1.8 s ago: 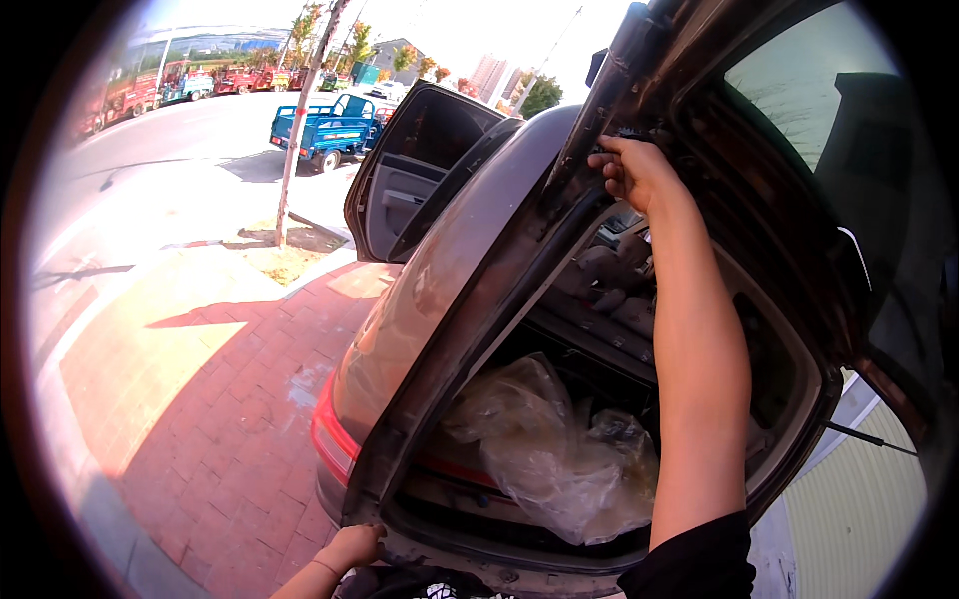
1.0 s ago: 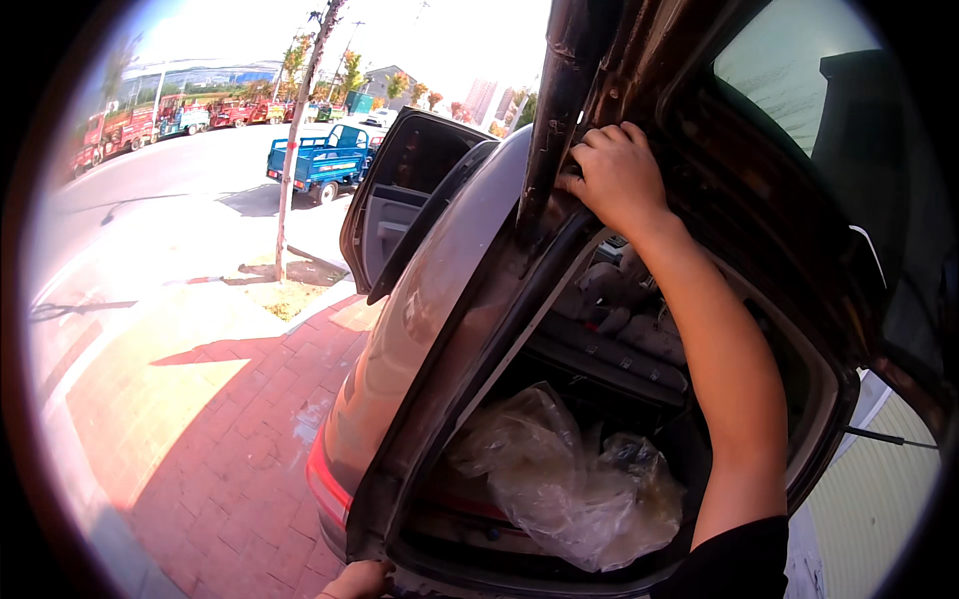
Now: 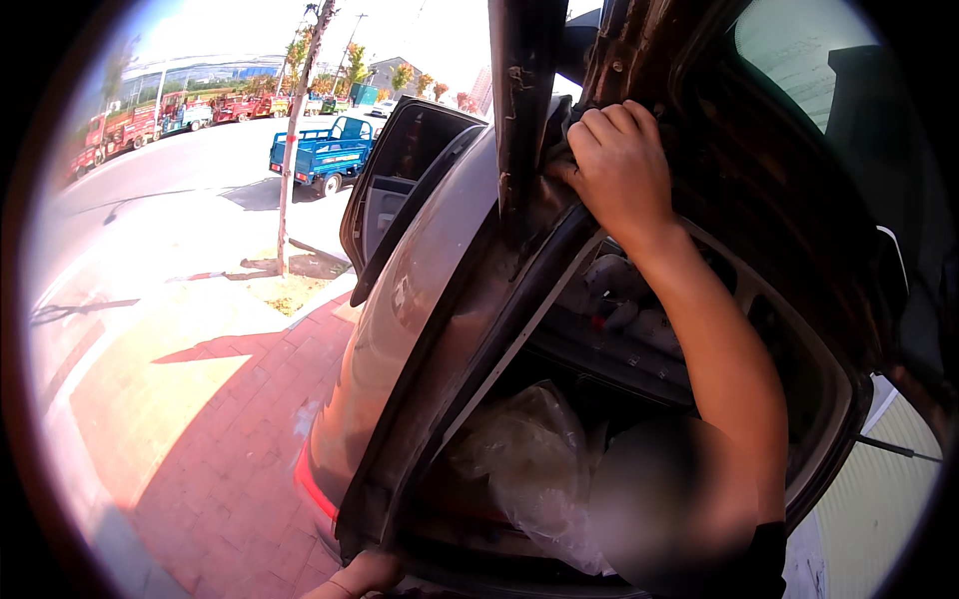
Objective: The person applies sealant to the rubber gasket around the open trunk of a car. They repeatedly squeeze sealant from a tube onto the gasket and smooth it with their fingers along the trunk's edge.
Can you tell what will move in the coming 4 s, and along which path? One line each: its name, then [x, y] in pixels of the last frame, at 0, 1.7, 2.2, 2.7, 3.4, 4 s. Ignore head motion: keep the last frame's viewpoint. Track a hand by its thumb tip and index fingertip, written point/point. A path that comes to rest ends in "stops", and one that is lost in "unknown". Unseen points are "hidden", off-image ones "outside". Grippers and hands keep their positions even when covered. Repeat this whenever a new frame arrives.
left hand: [401, 573]/[400, 565] [551, 118]/[563, 102] [582, 155]/[562, 153] [580, 153]/[561, 147] [582, 156]/[566, 145] [583, 152]/[571, 139]
right hand: [564, 163]/[581, 143] [611, 156]/[604, 143] [528, 384]/[533, 372] [485, 442]/[484, 438] [451, 476]/[444, 473] [466, 499]/[459, 498]

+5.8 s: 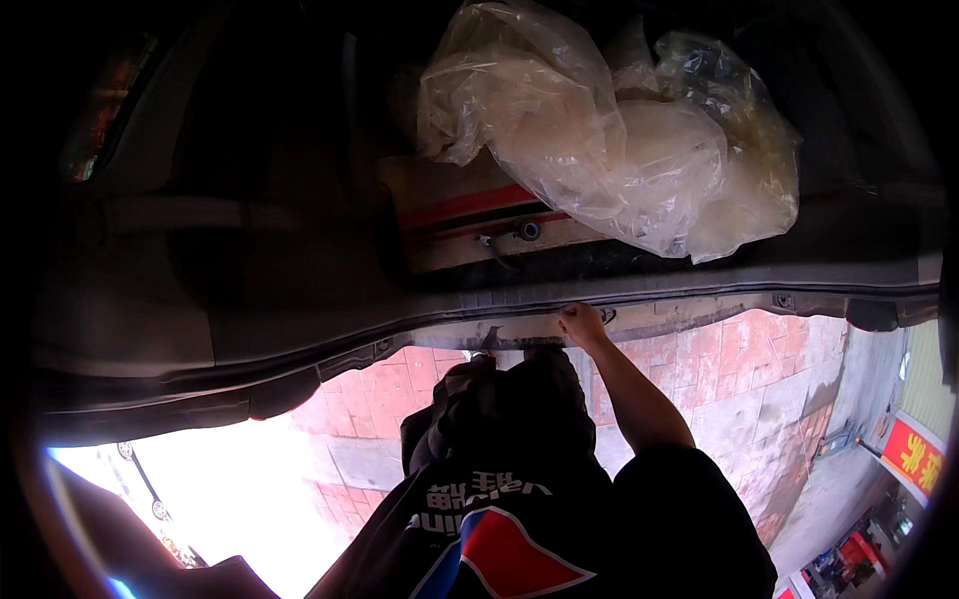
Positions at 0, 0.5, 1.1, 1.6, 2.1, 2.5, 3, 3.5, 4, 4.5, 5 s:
roll of black electrical tape: [529, 231] [526, 239] [523, 274] [371, 597] outside outside hidden outside [805, 498] [846, 299] [521, 232]
strip of black tape: hidden hidden hidden hidden hidden hidden hidden hidden outside [325, 472] [414, 430]
right hand: [559, 311]/[561, 313] [529, 246]/[532, 232] [547, 311]/[513, 243] [438, 587]/[405, 508] outside/[561, 527] outside unknown

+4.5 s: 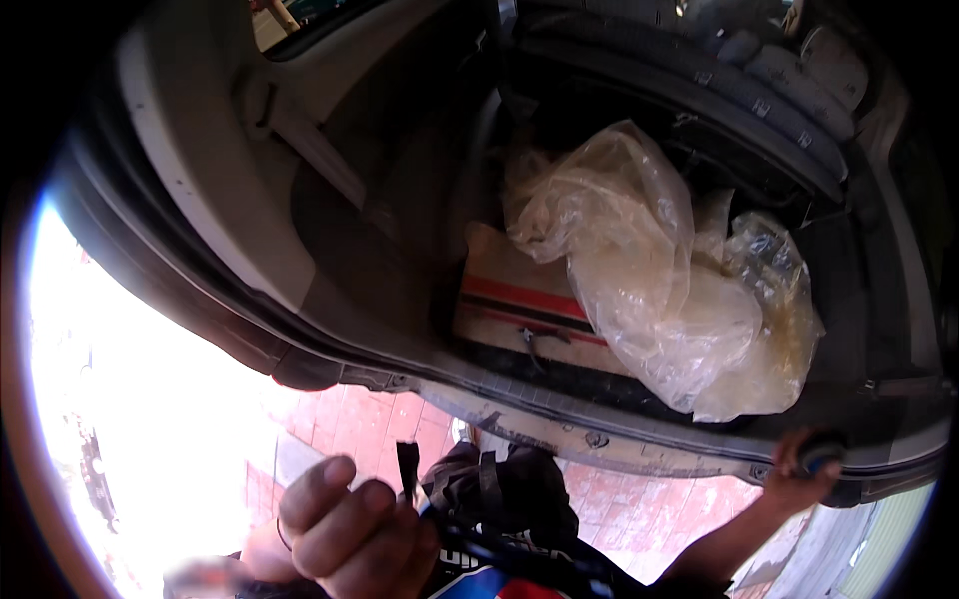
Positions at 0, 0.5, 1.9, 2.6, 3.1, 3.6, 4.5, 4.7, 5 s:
roll of black electrical tape: [820, 454] [558, 335] hidden hidden hidden hidden hidden hidden hidden
strip of black tape: [408, 467] [433, 464] [402, 482] [506, 511] [557, 462] [618, 433] hidden hidden hidden
left hand: [415, 522]/[418, 534] [416, 478]/[417, 473] [408, 517]/[389, 482] [381, 480]/[356, 445] [317, 438]/[280, 400] [144, 344]/[87, 297] unknown
right hand: [814, 461]/[802, 430] [554, 332]/[565, 332] [420, 480]/[408, 462] [527, 500]/[514, 485] [580, 446]/[563, 426] [645, 409]/[634, 394] unknown

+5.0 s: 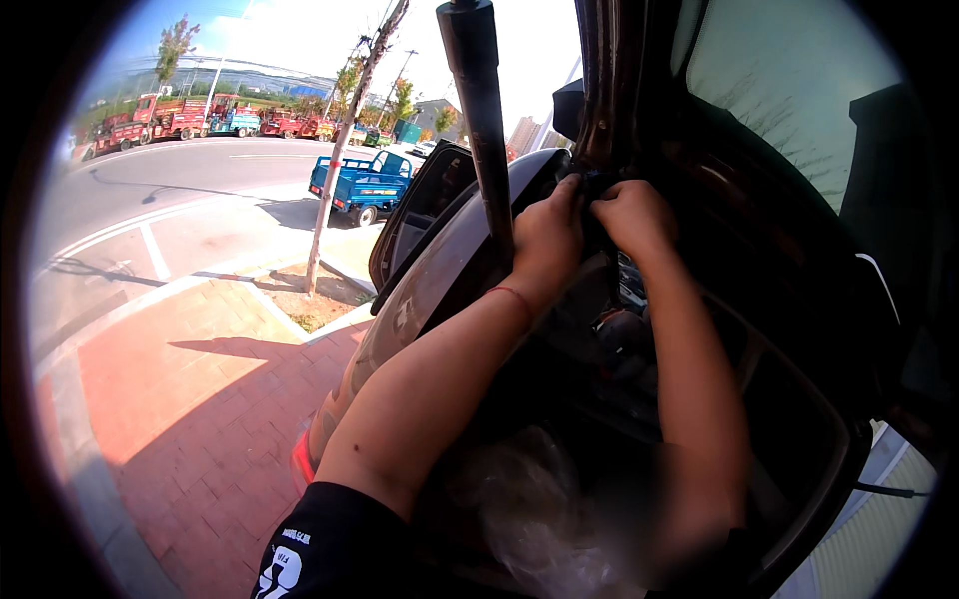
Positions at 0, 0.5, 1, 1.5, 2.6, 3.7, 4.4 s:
left hand: [580, 199]/[574, 184] [583, 202]/[576, 178] [588, 212]/[579, 185] [584, 185]/[574, 186] [577, 173]/[547, 173] [559, 202]/[549, 202] [570, 197]/[562, 182]
right hand: [595, 207]/[610, 209] [589, 194]/[589, 199] [603, 191]/[603, 200] [598, 201]/[610, 192] [600, 166]/[599, 171] [599, 188]/[588, 185] [583, 196]/[590, 197]

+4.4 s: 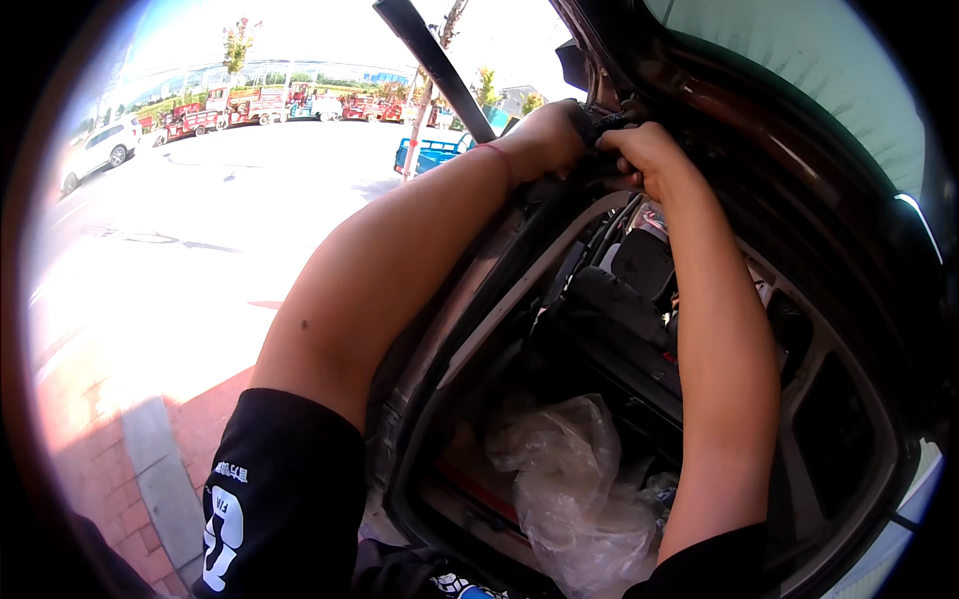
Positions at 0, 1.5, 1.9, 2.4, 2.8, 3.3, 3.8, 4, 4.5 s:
strip of black tape: [596, 127] [601, 129] [609, 123] [613, 135] [611, 130] [617, 134] hidden hidden hidden
left hand: [589, 146]/[584, 134] [587, 153]/[583, 149] [578, 144]/[587, 139] [590, 151]/[593, 127] [605, 152]/[592, 131] [602, 130]/[591, 131] [584, 209]/[601, 172] [495, 439]/[518, 413] [413, 507]/[421, 493]
right hand: [599, 143]/[607, 143] [612, 127]/[611, 126] [608, 142]/[603, 136] [618, 142]/[627, 128] [627, 121]/[625, 128] [624, 107]/[628, 128] [624, 117]/[630, 129] [627, 152]/[637, 140] [598, 151]/[603, 138]

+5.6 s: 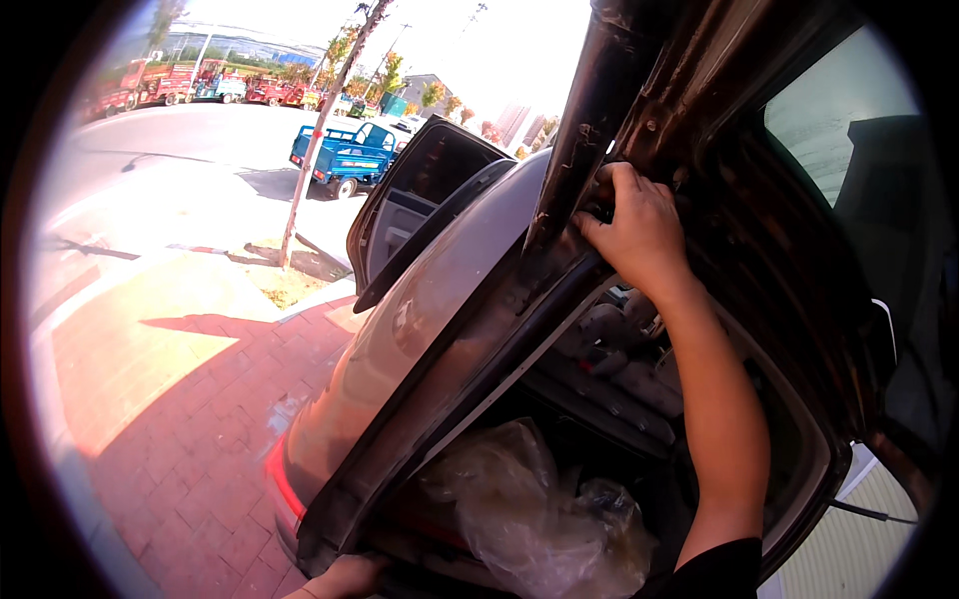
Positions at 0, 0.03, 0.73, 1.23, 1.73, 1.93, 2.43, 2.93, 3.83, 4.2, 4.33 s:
left hand: [381, 576]/[385, 568] [383, 578]/[387, 568] [363, 587]/[360, 582] [355, 597]/[356, 585] [367, 591]/[365, 581] [358, 598]/[359, 587] [357, 592]/[355, 583] [357, 594]/[357, 583] [347, 591]/[347, 579] [358, 593]/[356, 579] [349, 594]/[349, 581]
right hand: [580, 213]/[604, 194] [579, 214]/[605, 195] [585, 214]/[600, 187] [589, 207]/[600, 192] [597, 204]/[607, 189] [587, 204]/[600, 191] [594, 204]/[601, 192] [601, 206]/[618, 186] [583, 205]/[602, 184] stops

